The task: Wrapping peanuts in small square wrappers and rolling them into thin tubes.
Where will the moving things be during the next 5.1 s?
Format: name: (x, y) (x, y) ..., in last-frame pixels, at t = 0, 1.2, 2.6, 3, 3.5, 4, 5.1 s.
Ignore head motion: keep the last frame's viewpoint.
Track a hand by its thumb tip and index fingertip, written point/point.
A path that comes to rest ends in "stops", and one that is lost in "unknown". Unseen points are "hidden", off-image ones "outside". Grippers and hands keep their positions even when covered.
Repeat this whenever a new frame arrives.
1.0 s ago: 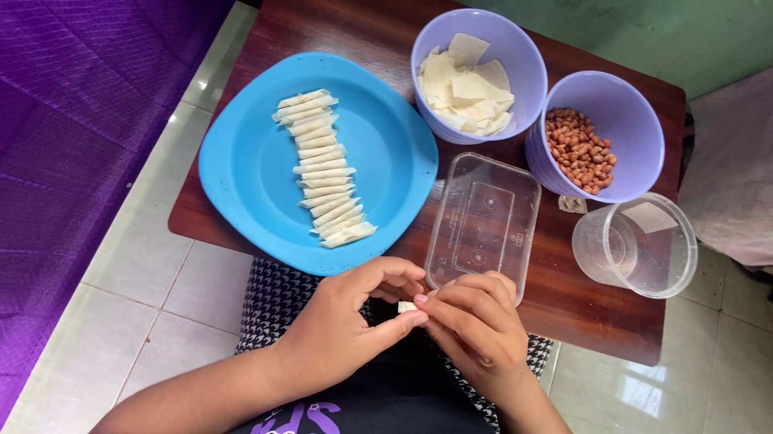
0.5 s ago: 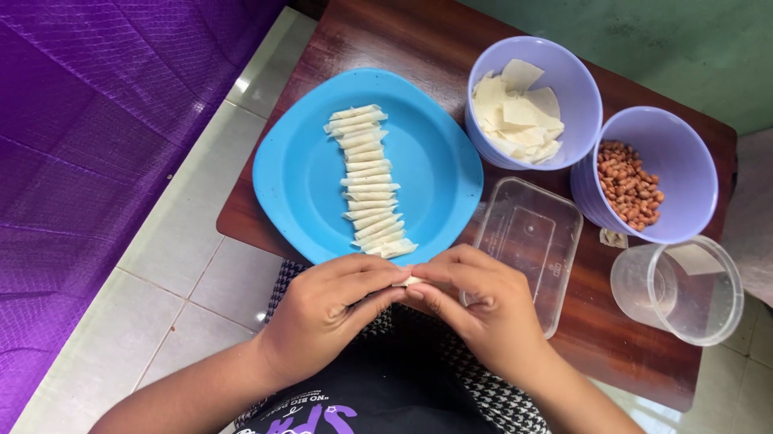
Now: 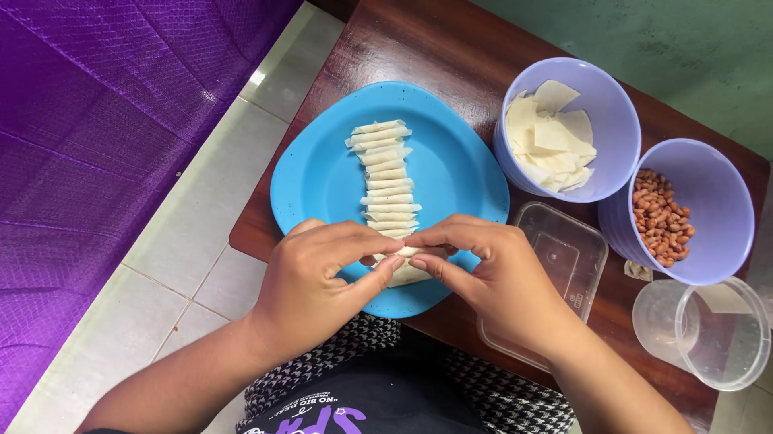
small white rolled wrapper tube: (407, 252) (397, 272) (394, 267) (396, 270) (401, 279) (398, 277) (397, 274)
left hand: (400, 256)/(401, 249) (393, 271)/(384, 271) (394, 264)/(387, 262) (391, 263)/(386, 263) (393, 272)/(391, 269) (390, 268)/(392, 264) (397, 274)/(393, 258)
right hand: (415, 261)/(401, 248) (404, 271)/(394, 266) (404, 269)/(396, 258) (406, 262)/(399, 258) (405, 286)/(398, 268) (408, 280)/(408, 278) (413, 269)/(408, 264)

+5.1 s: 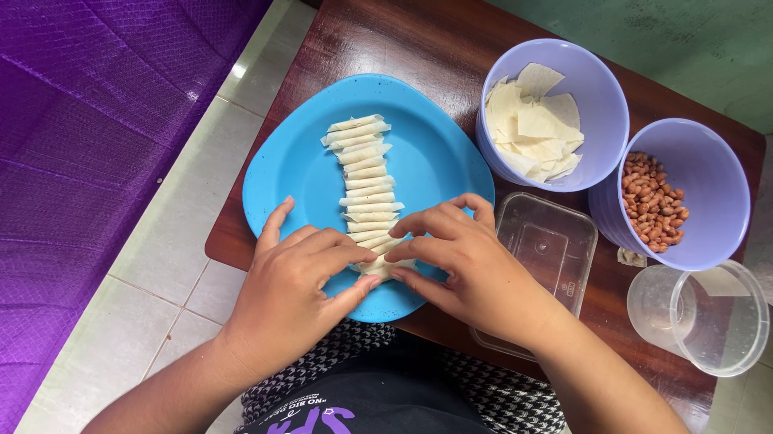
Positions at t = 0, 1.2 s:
left hand: (379, 277)/(374, 260) (511, 116)/(518, 123)
right hand: (394, 271)/(388, 266) (571, 135)/(562, 148)

